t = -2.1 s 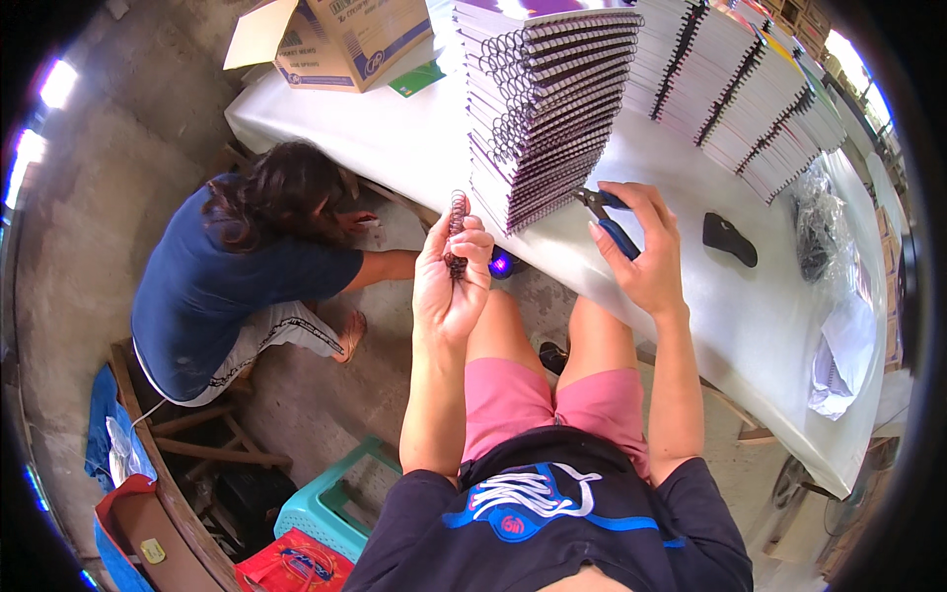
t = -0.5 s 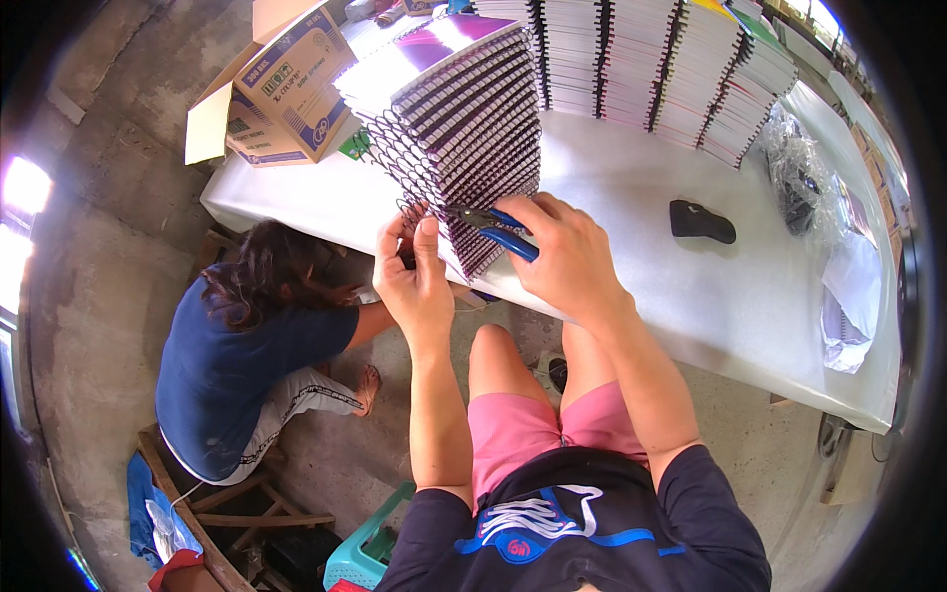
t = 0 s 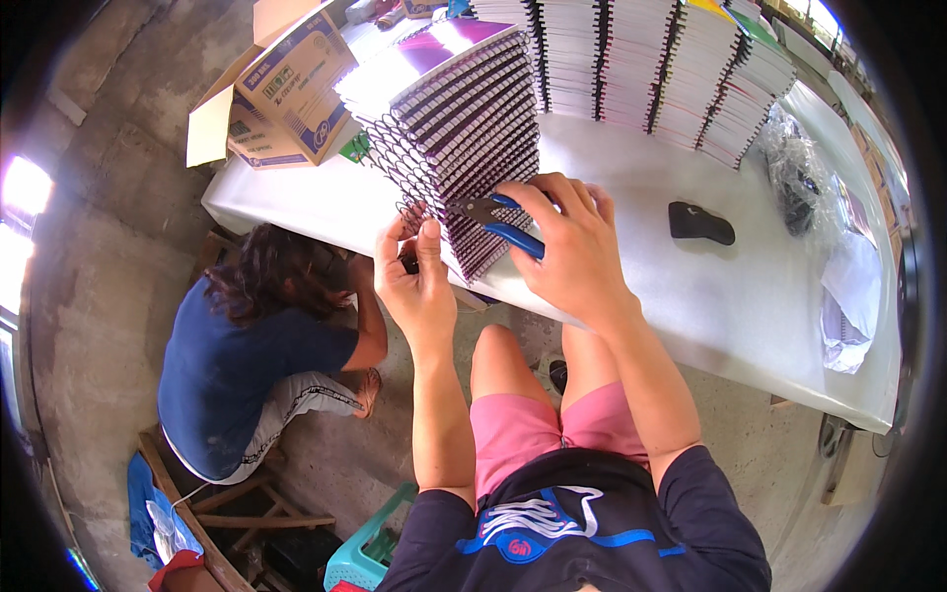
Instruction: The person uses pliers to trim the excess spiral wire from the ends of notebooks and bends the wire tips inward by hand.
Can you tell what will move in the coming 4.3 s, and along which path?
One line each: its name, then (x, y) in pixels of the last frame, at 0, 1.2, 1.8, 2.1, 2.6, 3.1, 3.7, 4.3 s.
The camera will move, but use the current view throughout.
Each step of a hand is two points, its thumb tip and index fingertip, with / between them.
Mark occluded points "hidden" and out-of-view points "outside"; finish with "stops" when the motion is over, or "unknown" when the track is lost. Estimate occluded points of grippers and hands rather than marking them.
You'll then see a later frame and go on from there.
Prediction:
blue-handled cutting pliers: (496, 221) (524, 216) (510, 205) (497, 206) (498, 209) (508, 196) (496, 202) (506, 193)
bunch of black spiral wire offcuts: (410, 244) (449, 300) (422, 281) (413, 235) (413, 216) (408, 220) (411, 221) (411, 231)
left hand: (429, 221)/(418, 215) (431, 271)/(442, 260) (379, 247)/(406, 226) (433, 205)/(415, 193) (423, 193)/(413, 191) (417, 195)/(414, 195) (421, 197)/(419, 196) (423, 198)/(417, 197)
right hand: (523, 242)/(510, 189) (530, 234)/(521, 191) (527, 225)/(517, 177) (520, 224)/(508, 178) (514, 223)/(509, 192) (528, 216)/(519, 170) (520, 221)/(507, 187) (523, 216)/(512, 167)

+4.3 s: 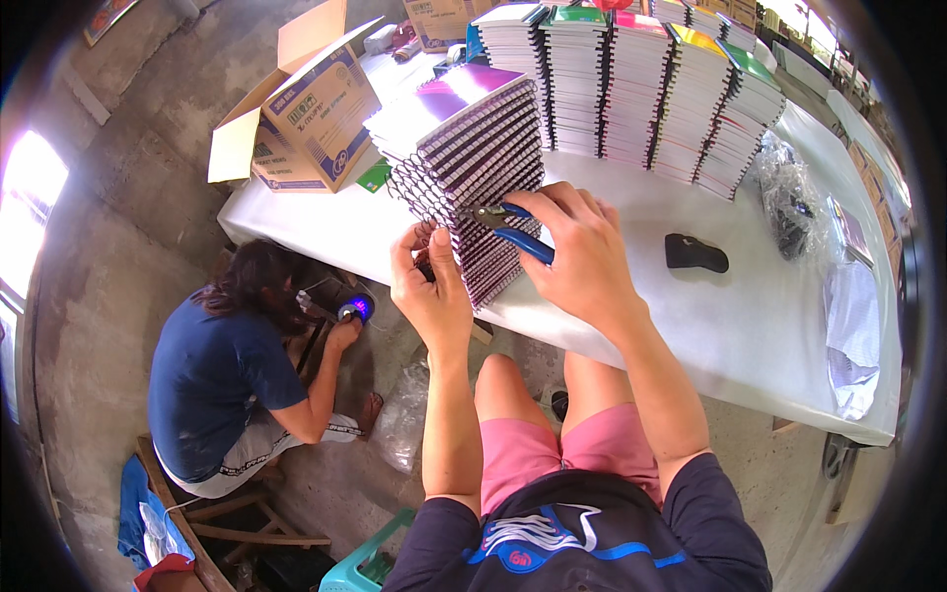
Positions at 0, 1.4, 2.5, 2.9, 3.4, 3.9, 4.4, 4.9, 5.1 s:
blue-handled cutting pliers: (511, 226) (772, 337) (792, 324) (763, 290) (721, 277) (723, 273) (623, 291) (595, 250) (578, 258)
bunch of black spiral wire offcuts: (423, 259) (793, 202) hidden hidden hidden hidden hidden hidden hidden
left hand: (436, 229)/(429, 229) (804, 178)/(806, 182) outside outside outside outside (451, 294)/(396, 259) (396, 275)/(405, 284) (402, 291)/(411, 311)
right hand: (525, 248)/(517, 203) (765, 348)/(779, 325) (784, 328)/(794, 309) (751, 288)/(759, 268) (705, 276)/(715, 262) (710, 279)/(716, 255) (631, 310)/(619, 264) (601, 277)/(595, 219) (590, 284)/(577, 228)

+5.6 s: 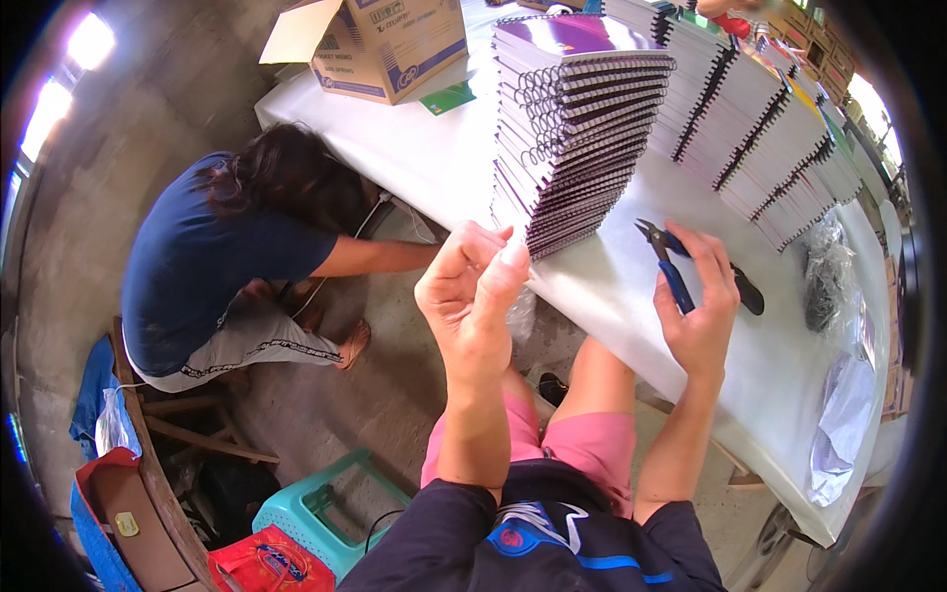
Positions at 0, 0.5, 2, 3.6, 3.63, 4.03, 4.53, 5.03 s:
blue-handled cutting pliers: (666, 258) (689, 277) (644, 293) (638, 290) (636, 291) (643, 291) (700, 273) (636, 205)
left hand: (508, 250)/(511, 278) (441, 270)/(456, 293) outside (273, 590)/(309, 583) (266, 584)/(303, 579) (235, 543)/(272, 546) (441, 250)/(398, 197) (549, 150)/(528, 137)
right hand: (666, 286)/(674, 229) (688, 294)/(695, 253) (639, 302)/(650, 273) (639, 309)/(645, 274) (639, 309)/(644, 274) (644, 309)/(648, 276) (675, 286)/(694, 249) (633, 230)/(642, 167)

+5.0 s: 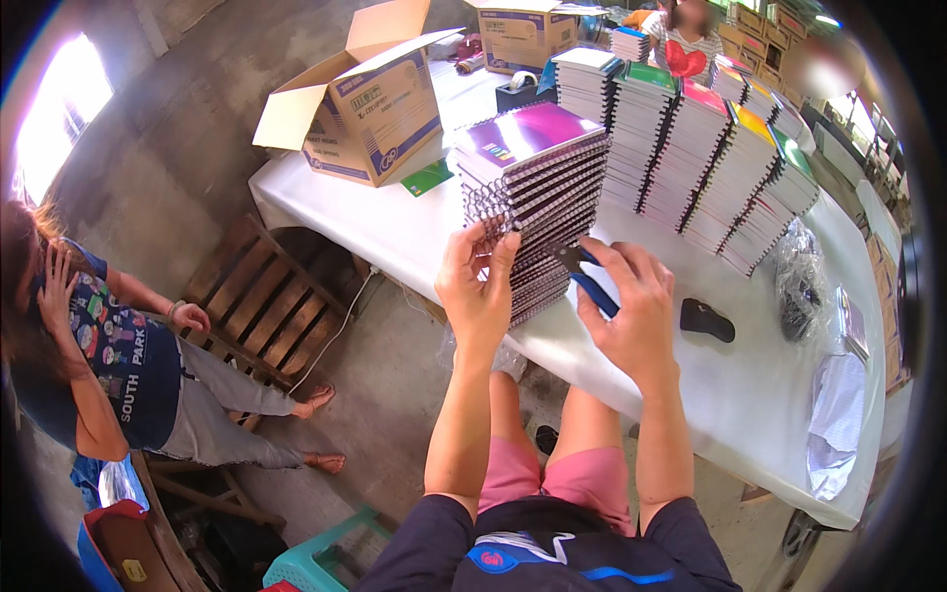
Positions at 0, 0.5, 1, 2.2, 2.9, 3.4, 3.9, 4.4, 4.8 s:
blue-handled cutting pliers: (587, 274) (571, 265) (568, 267) (599, 250) (593, 224) (597, 240) (573, 262) (571, 265) (562, 266)
left hand: (509, 237)/(492, 226) (494, 243)/(484, 226) (500, 243)/(487, 229) (543, 226)/(530, 219) (550, 215)/(521, 199) (538, 223)/(519, 207) (499, 233)/(498, 222) (495, 238)/(490, 228) (497, 243)/(491, 231)
right hand: (588, 295)/(589, 241) (575, 285)/(574, 231) (570, 287)/(568, 238) (605, 252)/(598, 228) (608, 233)/(599, 205) (602, 248)/(595, 217) (582, 277)/(580, 239) (578, 279)/(582, 240) (571, 280)/(572, 245)

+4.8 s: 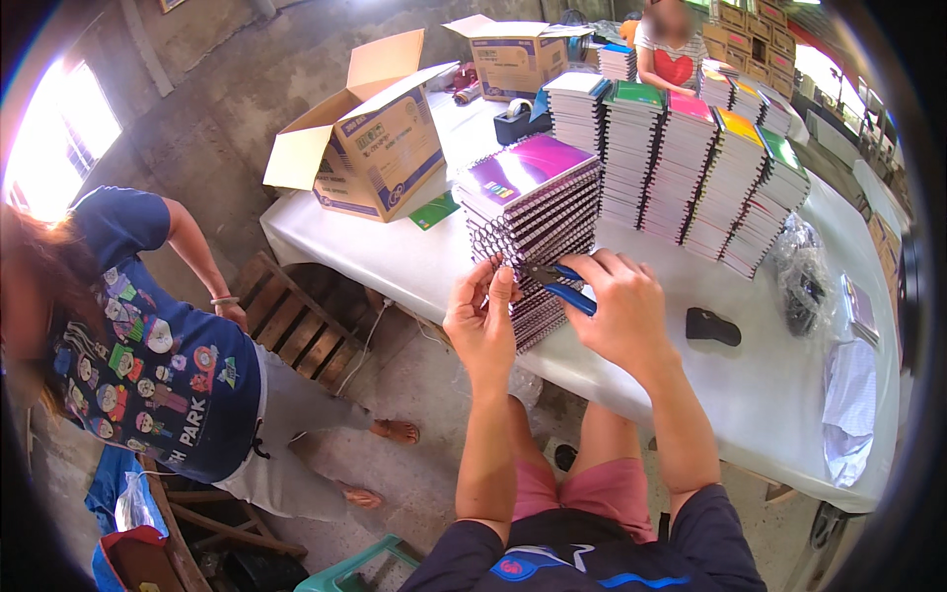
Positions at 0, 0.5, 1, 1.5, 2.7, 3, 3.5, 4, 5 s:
blue-handled cutting pliers: (562, 286) (566, 286) (572, 269) (569, 275) (571, 281) (581, 273) (565, 266) (559, 267) (551, 263)
bunch of black spiral wire offcuts: hidden hidden hidden hidden (494, 318) (477, 348) (481, 280) (475, 276) (473, 286)
left hand: (500, 268)/(495, 257) (502, 267)/(497, 257) (503, 277)/(495, 265) (505, 282)/(495, 269) (479, 313)/(492, 300) (470, 321)/(476, 315) (512, 259)/(491, 254) (492, 251)/(491, 254) (496, 258)/(489, 251)
right hand: (571, 298)/(570, 265) (583, 298)/(571, 266) (584, 290)/(577, 245) (583, 294)/(576, 248) (585, 294)/(576, 259) (587, 292)/(586, 245) (579, 285)/(577, 241) (569, 286)/(572, 243) (558, 280)/(561, 239)

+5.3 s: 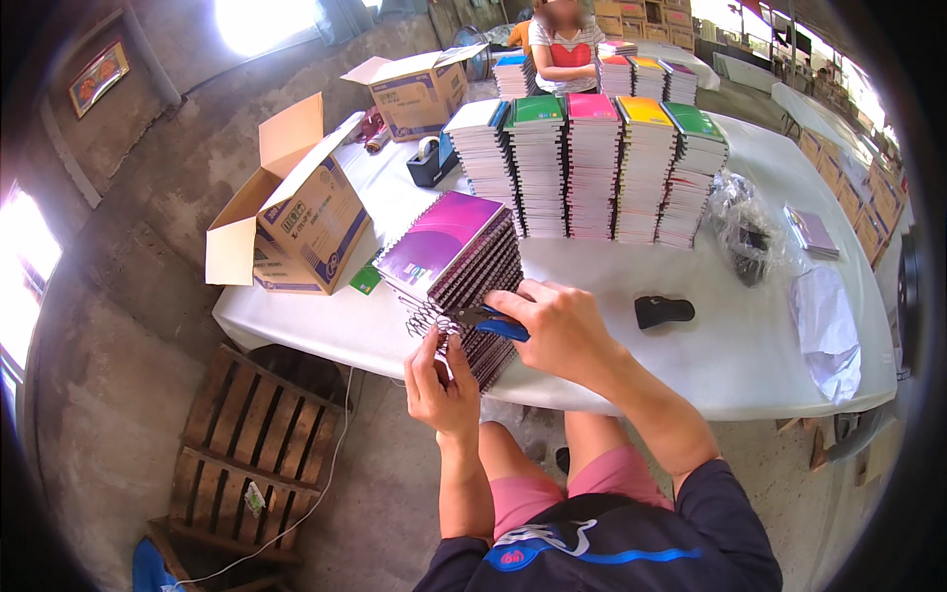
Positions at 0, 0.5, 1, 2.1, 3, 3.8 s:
blue-handled cutting pliers: (493, 321) (485, 318) (474, 318) (493, 318) (487, 307) (487, 301)
bunch of black spiral wire offcuts: (442, 366) (444, 353) (375, 376) (403, 359) (406, 349) (410, 351)
left hand: (449, 333)/(431, 325) (449, 330)/(437, 319) (360, 358)/(368, 354) (421, 330)/(401, 311) (420, 312)/(406, 300) (427, 314)/(412, 305)
right hand: (508, 326)/(493, 302) (502, 325)/(484, 294) (501, 324)/(480, 298) (504, 336)/(488, 296) (502, 322)/(488, 281) (501, 318)/(485, 276)

